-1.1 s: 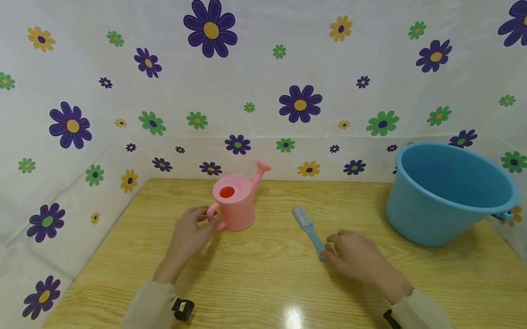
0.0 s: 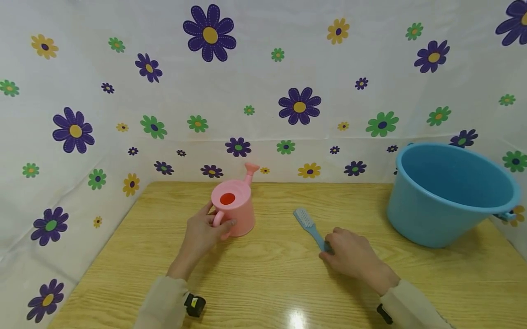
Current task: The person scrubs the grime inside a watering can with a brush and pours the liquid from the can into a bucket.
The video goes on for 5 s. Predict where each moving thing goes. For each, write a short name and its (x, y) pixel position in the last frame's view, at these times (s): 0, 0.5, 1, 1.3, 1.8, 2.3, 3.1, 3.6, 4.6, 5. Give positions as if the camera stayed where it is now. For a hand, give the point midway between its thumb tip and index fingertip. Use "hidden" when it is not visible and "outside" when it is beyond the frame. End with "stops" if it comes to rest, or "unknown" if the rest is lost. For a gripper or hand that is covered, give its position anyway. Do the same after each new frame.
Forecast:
pink watering can: (235, 208) (236, 207) (236, 209) (239, 208) (241, 208) (243, 206) (250, 208) (254, 211) (257, 213) (258, 214)
blue scrub brush: (313, 231) (315, 230) (318, 230) (318, 230) (321, 221) (320, 207) (303, 211) (299, 216) (288, 215) (282, 217)
left hand: (219, 207) (221, 203) (222, 205) (225, 210) (229, 222) (229, 226) (235, 231) (238, 232) stops
right hand: (313, 248) (316, 246) (317, 244) (318, 243) (324, 232) (327, 217) (316, 215) (311, 216) (296, 213) (287, 213)

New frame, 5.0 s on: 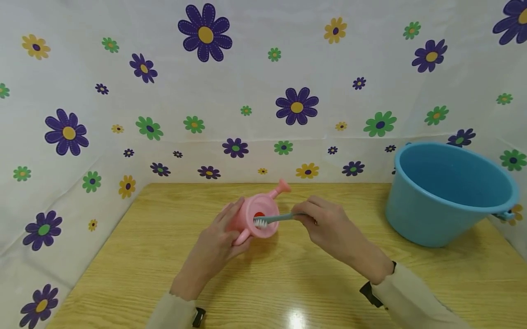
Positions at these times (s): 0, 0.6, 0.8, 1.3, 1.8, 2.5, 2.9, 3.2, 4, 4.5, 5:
blue scrub brush: (280, 218) (276, 219) (269, 222) (261, 223) (261, 225) (265, 224) (269, 223) (268, 224) (261, 224) stops
right hand: (285, 214) (278, 214) (273, 215) (263, 217) (264, 219) (267, 222) (272, 221) (272, 222) (263, 221) stops

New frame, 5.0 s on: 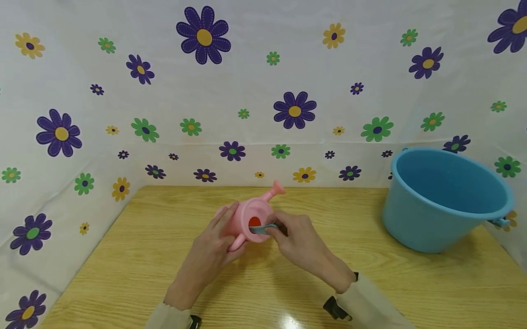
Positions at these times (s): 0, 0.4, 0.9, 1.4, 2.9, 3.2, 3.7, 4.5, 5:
right hand: (257, 225) (263, 224) (267, 224) (265, 225) (262, 224) (270, 224) (260, 233) (259, 228) (267, 226)

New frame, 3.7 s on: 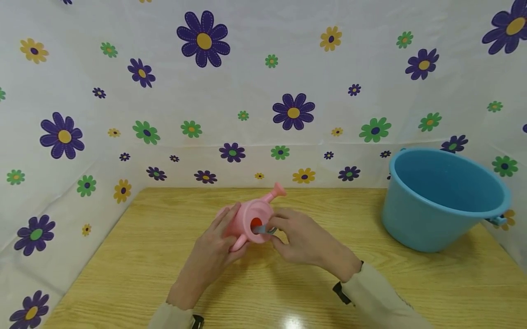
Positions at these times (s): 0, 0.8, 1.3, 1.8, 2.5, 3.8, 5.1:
right hand: (260, 232) (259, 228) (267, 226) (268, 226) (261, 228) (271, 226) (265, 227)

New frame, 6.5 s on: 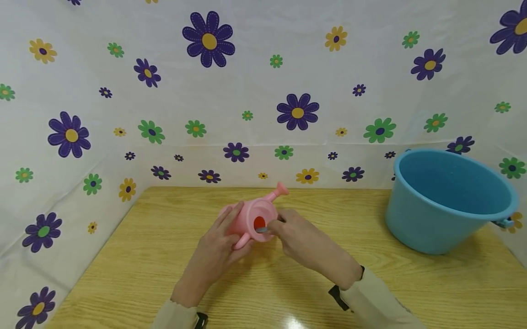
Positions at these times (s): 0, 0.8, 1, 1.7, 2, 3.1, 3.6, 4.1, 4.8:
right hand: (265, 228) (269, 224) (270, 223) (269, 220) (264, 222) (261, 222) (269, 220) (273, 218) (267, 214)

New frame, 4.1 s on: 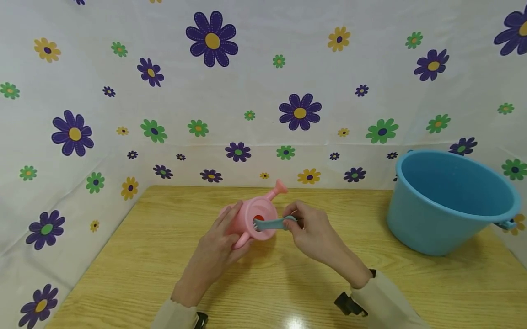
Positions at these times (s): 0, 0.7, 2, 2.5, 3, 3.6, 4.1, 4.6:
blue scrub brush: (270, 225) (265, 222) (263, 222) (270, 221) (270, 221) (263, 220) (259, 223) (258, 224)
right hand: (275, 218) (268, 214) (264, 214) (275, 213) (275, 214) (265, 213) (259, 216) (259, 217)

